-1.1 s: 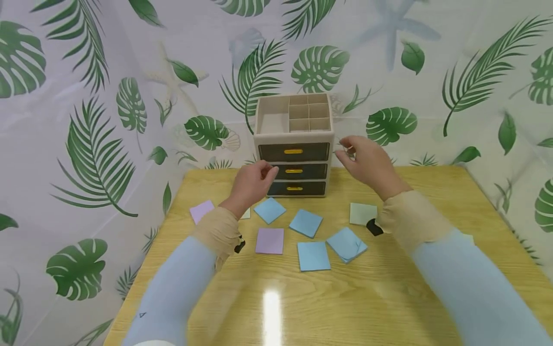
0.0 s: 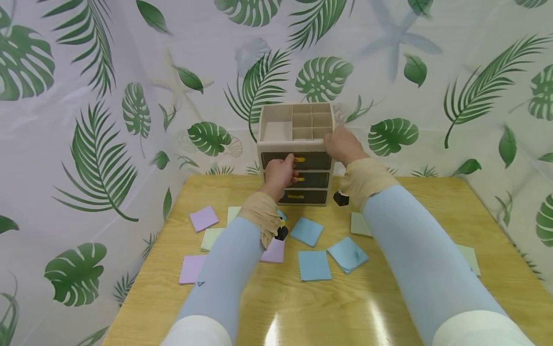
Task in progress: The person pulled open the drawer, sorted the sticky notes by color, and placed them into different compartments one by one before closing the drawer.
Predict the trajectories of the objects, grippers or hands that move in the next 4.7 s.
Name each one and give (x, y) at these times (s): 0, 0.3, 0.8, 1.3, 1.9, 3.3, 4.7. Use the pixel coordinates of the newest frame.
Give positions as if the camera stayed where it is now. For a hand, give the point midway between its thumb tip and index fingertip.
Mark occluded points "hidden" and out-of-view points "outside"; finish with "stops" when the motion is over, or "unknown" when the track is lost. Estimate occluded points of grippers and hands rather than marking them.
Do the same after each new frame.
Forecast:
translucent gray drawer with yellow handle: (296, 160) (297, 160) (296, 160) (297, 163) (296, 166) (296, 177) (297, 185)
left hand: (302, 162) (304, 162) (304, 163) (303, 165) (304, 169) (303, 185) (304, 194)
right hand: (335, 137) (336, 142) (335, 143) (330, 136) (328, 145) (327, 146) (329, 140)

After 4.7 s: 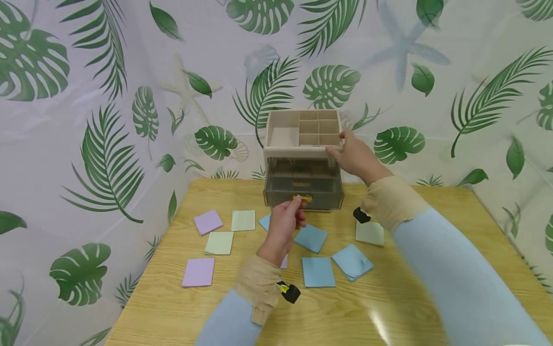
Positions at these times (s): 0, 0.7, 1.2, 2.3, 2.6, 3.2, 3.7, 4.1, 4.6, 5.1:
blue sticky note pad: (318, 272) (318, 272) (320, 272) (320, 270) (319, 264) (316, 251) (314, 212) (317, 177) (320, 168) (317, 173)
left hand: (310, 200) (320, 244) (320, 258) (321, 261) (321, 251) (321, 238) (319, 200) (319, 166) (323, 156) (322, 161)
right hand: (336, 146) (342, 189) (341, 200) stops

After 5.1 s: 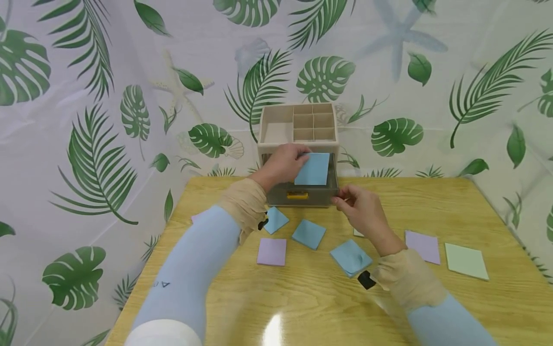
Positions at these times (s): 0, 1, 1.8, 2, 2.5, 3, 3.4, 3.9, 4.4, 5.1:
blue sticky note pad: (312, 169) (317, 181) (318, 185) stops
left hand: (317, 157) (321, 169) (320, 174) (321, 175) (320, 177) (322, 182) (324, 174) (337, 217) (344, 245) (352, 256)

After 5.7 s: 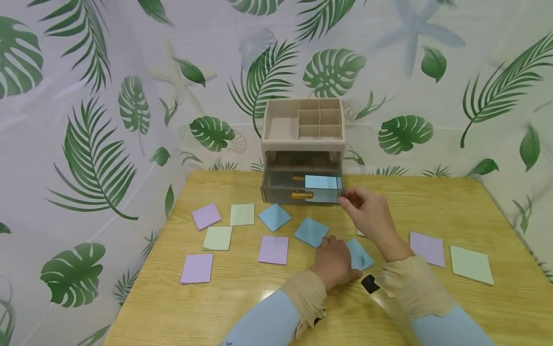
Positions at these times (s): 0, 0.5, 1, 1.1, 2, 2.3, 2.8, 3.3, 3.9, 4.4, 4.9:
blue sticky note pad with curled corner: (355, 256) (357, 257) (356, 257) (356, 257) (356, 259) (355, 261) (354, 265) (355, 268) (350, 273) (347, 272) (328, 249)
left hand: (352, 256) (353, 262) (353, 266) (353, 266) (353, 267) (352, 267) (350, 264) (353, 264) (350, 263) (347, 255) (332, 232)

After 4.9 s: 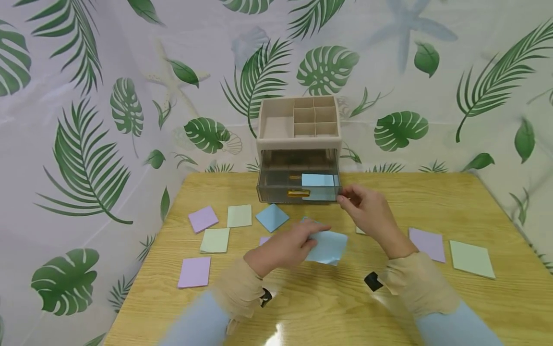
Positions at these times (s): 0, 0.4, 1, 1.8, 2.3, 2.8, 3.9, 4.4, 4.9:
blue sticky note pad with curled corner: (326, 247) (314, 208) (313, 167) (315, 164) (315, 170) (317, 174) (318, 179) stops
left hand: (329, 230) (315, 193) (313, 155) (316, 152) (316, 159) (317, 164) (317, 171) (318, 174) (318, 176)

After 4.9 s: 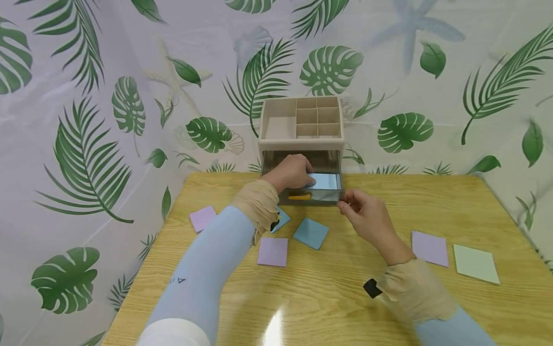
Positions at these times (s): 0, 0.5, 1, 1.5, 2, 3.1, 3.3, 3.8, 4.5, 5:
left hand: (320, 177) (319, 176) (331, 163) (336, 198) (321, 235) (314, 222) stops

